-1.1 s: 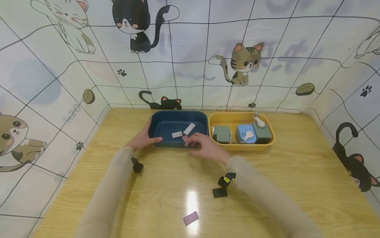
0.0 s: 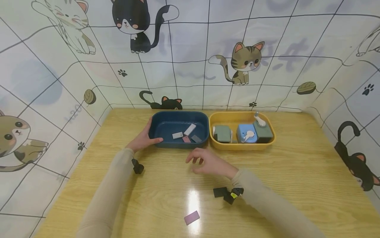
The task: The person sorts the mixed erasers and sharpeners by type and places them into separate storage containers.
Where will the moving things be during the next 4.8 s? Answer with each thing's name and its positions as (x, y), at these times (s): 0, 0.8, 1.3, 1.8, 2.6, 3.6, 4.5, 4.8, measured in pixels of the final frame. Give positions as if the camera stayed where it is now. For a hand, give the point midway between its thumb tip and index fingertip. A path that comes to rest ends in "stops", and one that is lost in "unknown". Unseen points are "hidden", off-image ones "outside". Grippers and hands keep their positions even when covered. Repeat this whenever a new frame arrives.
purple eraser: (192, 218) (192, 218) (192, 218) (192, 218) (190, 213) (187, 188) (184, 163) (183, 158)
right hand: (192, 166) (191, 184) (193, 198) (192, 213) (193, 212) (191, 187) (188, 163) (187, 158)

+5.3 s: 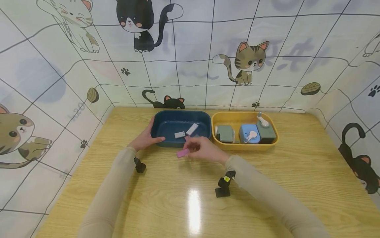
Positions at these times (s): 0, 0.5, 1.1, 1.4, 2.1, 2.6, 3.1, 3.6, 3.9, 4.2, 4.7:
purple eraser: (183, 153) (180, 148) (179, 143) (179, 141) (179, 135) (178, 135) (183, 135) stops
right hand: (187, 153) (185, 149) (183, 144) (184, 142) (183, 136) (182, 135) (184, 135) (185, 136) (186, 139) (188, 143) (192, 149)

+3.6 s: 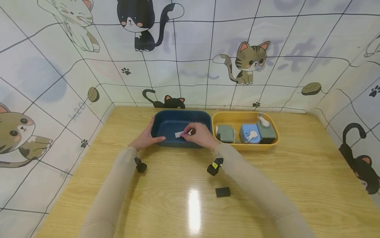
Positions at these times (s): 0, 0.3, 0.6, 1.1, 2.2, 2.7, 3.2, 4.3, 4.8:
right hand: (186, 136) (187, 138) (188, 143) (193, 149) (199, 160) (205, 169) (210, 181) (223, 194) (221, 192)

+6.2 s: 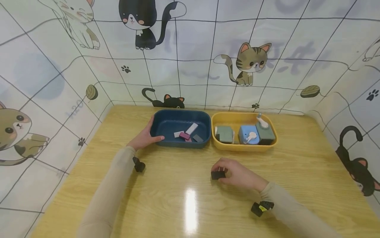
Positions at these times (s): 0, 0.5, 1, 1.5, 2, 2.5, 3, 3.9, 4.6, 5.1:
black eraser: (218, 175) (214, 160) (215, 159) (217, 158) (215, 154) (206, 139) (202, 134) (191, 129) (189, 123) (188, 124)
right hand: (217, 176) (214, 162) (215, 160) (217, 160) (215, 155) (206, 141) (202, 135) (191, 130) (188, 124) (190, 123)

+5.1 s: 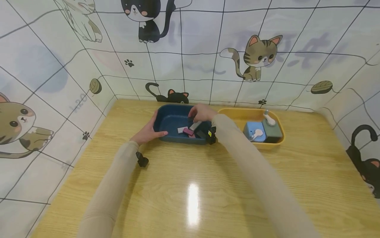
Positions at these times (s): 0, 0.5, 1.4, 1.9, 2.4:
right hand: (194, 119) (197, 121) (202, 131) (209, 133) (220, 138)

